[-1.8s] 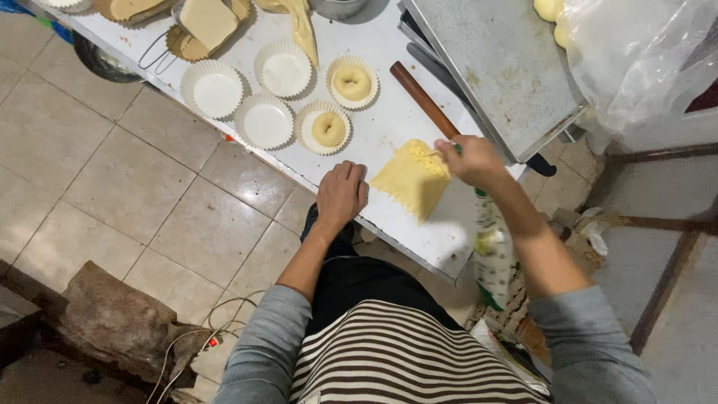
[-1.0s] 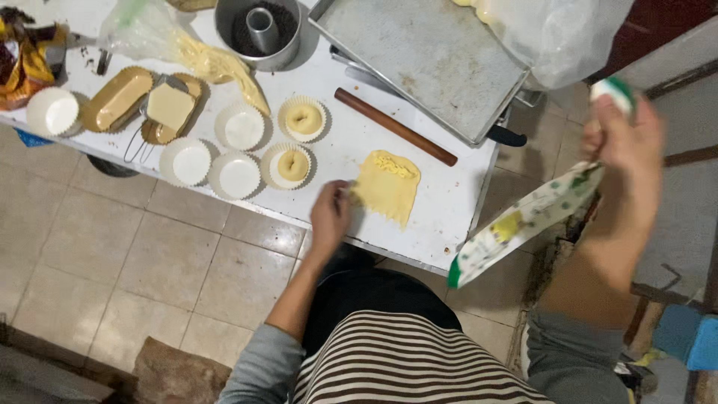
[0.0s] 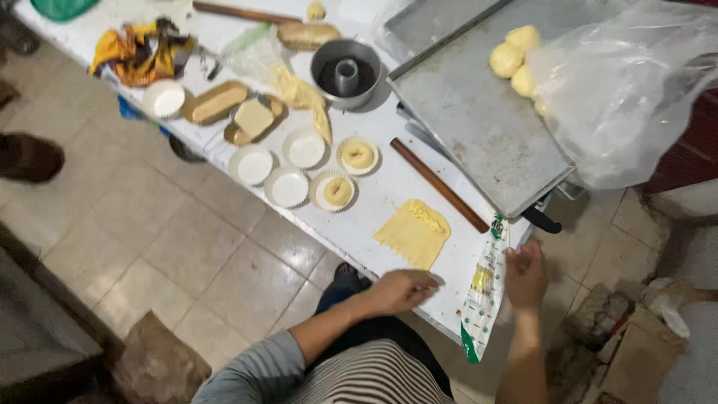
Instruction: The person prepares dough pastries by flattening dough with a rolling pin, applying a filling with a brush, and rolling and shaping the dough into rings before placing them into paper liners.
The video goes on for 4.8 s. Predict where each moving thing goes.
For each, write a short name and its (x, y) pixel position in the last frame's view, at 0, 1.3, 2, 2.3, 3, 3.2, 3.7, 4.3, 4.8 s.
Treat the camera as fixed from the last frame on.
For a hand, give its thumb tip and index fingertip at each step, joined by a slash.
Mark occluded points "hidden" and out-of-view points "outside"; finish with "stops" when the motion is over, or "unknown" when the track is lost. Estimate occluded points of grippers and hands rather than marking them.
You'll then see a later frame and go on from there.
small metal grater: (251, 110) (251, 110) (234, 103) (267, 102) (435, 224) (433, 221) (430, 219) (429, 222) (438, 237)
pale cheese block: (254, 117) (254, 117) (246, 97) (326, 136) (439, 233) (449, 225) (438, 215) (438, 211) (451, 228)
left hand: (435, 295)/(442, 286) (229, 130)/(223, 118) (214, 128)/(212, 115) (248, 133)/(251, 116) (409, 240)/(410, 239) (410, 239)/(416, 238) (408, 237)/(409, 232) (408, 239)/(411, 235) (416, 252)/(419, 245)
right hand: (504, 249)/(530, 244) (291, 148)/(299, 134) (231, 112)/(252, 88) (317, 140)/(333, 126) (437, 228)/(459, 220) (447, 220)/(467, 213) (436, 209)/(453, 202) (438, 207)/(455, 198) (447, 219)/(478, 219)

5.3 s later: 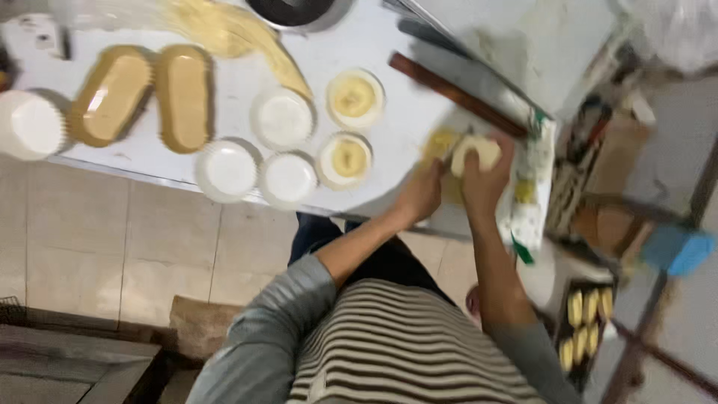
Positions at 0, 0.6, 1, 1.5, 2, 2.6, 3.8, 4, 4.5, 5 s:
filled dough piece: (441, 151) (441, 151) (441, 151) (441, 151) (441, 151) (441, 151) (471, 180) (471, 177) (470, 182) (467, 190)
small metal grater: (451, 151) (228, 26) outside outside outside stops
pale cheese block: (476, 155) (373, 32) outside outside outside outside hidden hidden hidden hidden
left hand: (438, 174)/(441, 168) (207, 10)/outside outside outside (409, 152)/(416, 142) (428, 132)/(427, 133) (452, 175)/(457, 162) (452, 192)/(459, 167) (451, 161)/(449, 156) (444, 189)/(449, 184)
right hand: (473, 150)/(497, 137) (383, 39)/(407, 4) outside outside (470, 183)/(476, 174) (507, 159)/(503, 161) (475, 190)/(477, 173) (463, 199)/(470, 178) (486, 175)/(485, 168) (475, 200)/(474, 196)

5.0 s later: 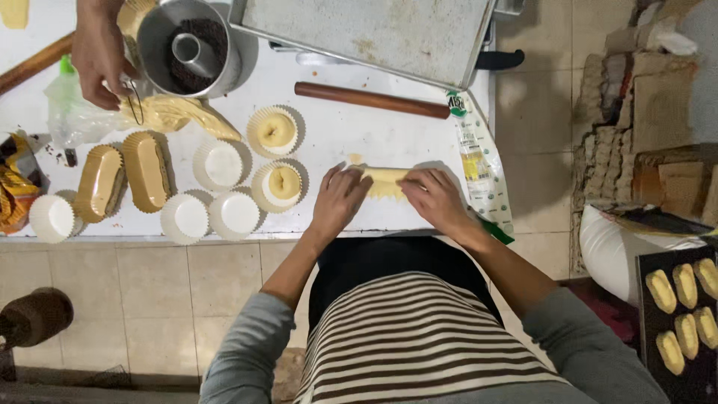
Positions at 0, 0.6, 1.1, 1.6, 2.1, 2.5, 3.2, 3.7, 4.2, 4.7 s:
filled dough piece: (385, 181) (392, 186) (384, 200) (385, 197) (387, 177) (385, 185) (386, 182) (381, 179) (378, 188) (378, 194)
left hand: (368, 186)/(371, 180) (371, 178)/(363, 146) (372, 160)/(354, 129) (361, 208)/(359, 189) (355, 188)/(353, 179) (342, 197)/(342, 189) (349, 213)/(333, 179) (341, 188)/(340, 175) (340, 216)/(336, 202) (341, 224)/(339, 215)
right hand: (405, 189)/(401, 185) (407, 178)/(400, 158) (388, 165)/(396, 130) (403, 208)/(400, 188) (418, 179)/(420, 169) (422, 181)/(422, 174) (420, 197)/(424, 171) (418, 183)/(412, 173) (413, 176)/(402, 166) (413, 176)/(405, 169)

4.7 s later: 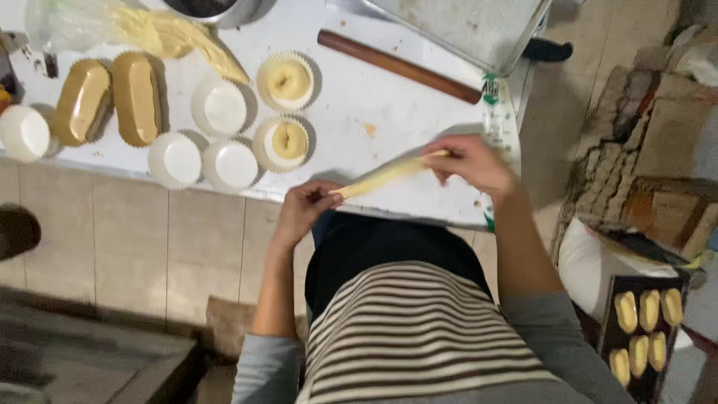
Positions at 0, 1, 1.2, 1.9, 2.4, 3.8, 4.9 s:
filled dough piece: (387, 174) (398, 205) (401, 111) (394, 131) (391, 131) (389, 128) (391, 134)
left hand: (344, 199)/(343, 189) (345, 199)/(348, 184) (369, 147)/(368, 133) (382, 156)/(382, 149) (374, 159)/(372, 141) (386, 144)/(379, 135) (395, 140)/(379, 134)
right hand: (431, 162)/(424, 152) (455, 175)/(439, 158) (433, 140)/(437, 126) (390, 164)/(386, 154) (387, 148)/(388, 143) (389, 138)/(382, 134) (397, 140)/(407, 128)

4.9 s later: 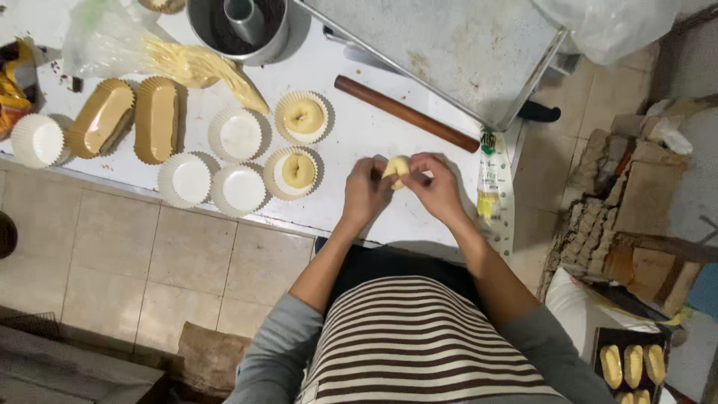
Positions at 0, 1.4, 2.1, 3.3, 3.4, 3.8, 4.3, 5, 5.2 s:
filled dough piece: (396, 171) (385, 185) (238, 135) stops
left hand: (399, 176)/(385, 170) (390, 185)/(378, 159) (241, 134)/(227, 122) (281, 123)/(281, 126) (283, 123)/(280, 124) (274, 124)/(275, 110) (317, 116)/(310, 103) (264, 195)/(259, 187) (219, 208)/(192, 219)
right hand: (402, 177)/(411, 167) (395, 183)/(396, 164) (378, 178)/(372, 166) (405, 178)/(398, 176) (405, 178)/(399, 175) (405, 178)/(398, 175) (406, 178)/(399, 176) (381, 176)/(377, 162) (384, 180)/(379, 172)

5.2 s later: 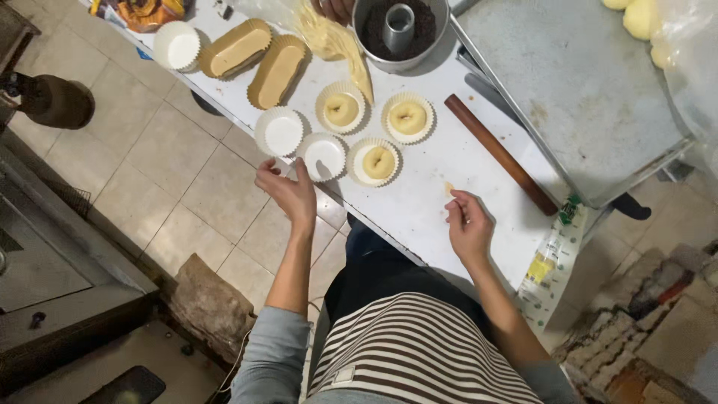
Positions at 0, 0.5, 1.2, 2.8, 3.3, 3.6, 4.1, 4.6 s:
round white paper liner: (279, 131) (277, 124) (293, 115) stops
translucent plastic sheet: (692, 73) (692, 73) (692, 73) (692, 73) outside outside outside outside
left hand: (300, 163)/(274, 163) (296, 149)/(278, 148) (288, 142)/(291, 128) (446, 211)/(462, 195) (453, 184)/(466, 170) (523, 110)/(537, 92) (612, 71)/(614, 61) (615, 91)/(625, 78)
right hand: (455, 202)/(453, 193) (455, 200)/(450, 193) (458, 202)/(453, 195) (570, 266)/(601, 267) outside unknown

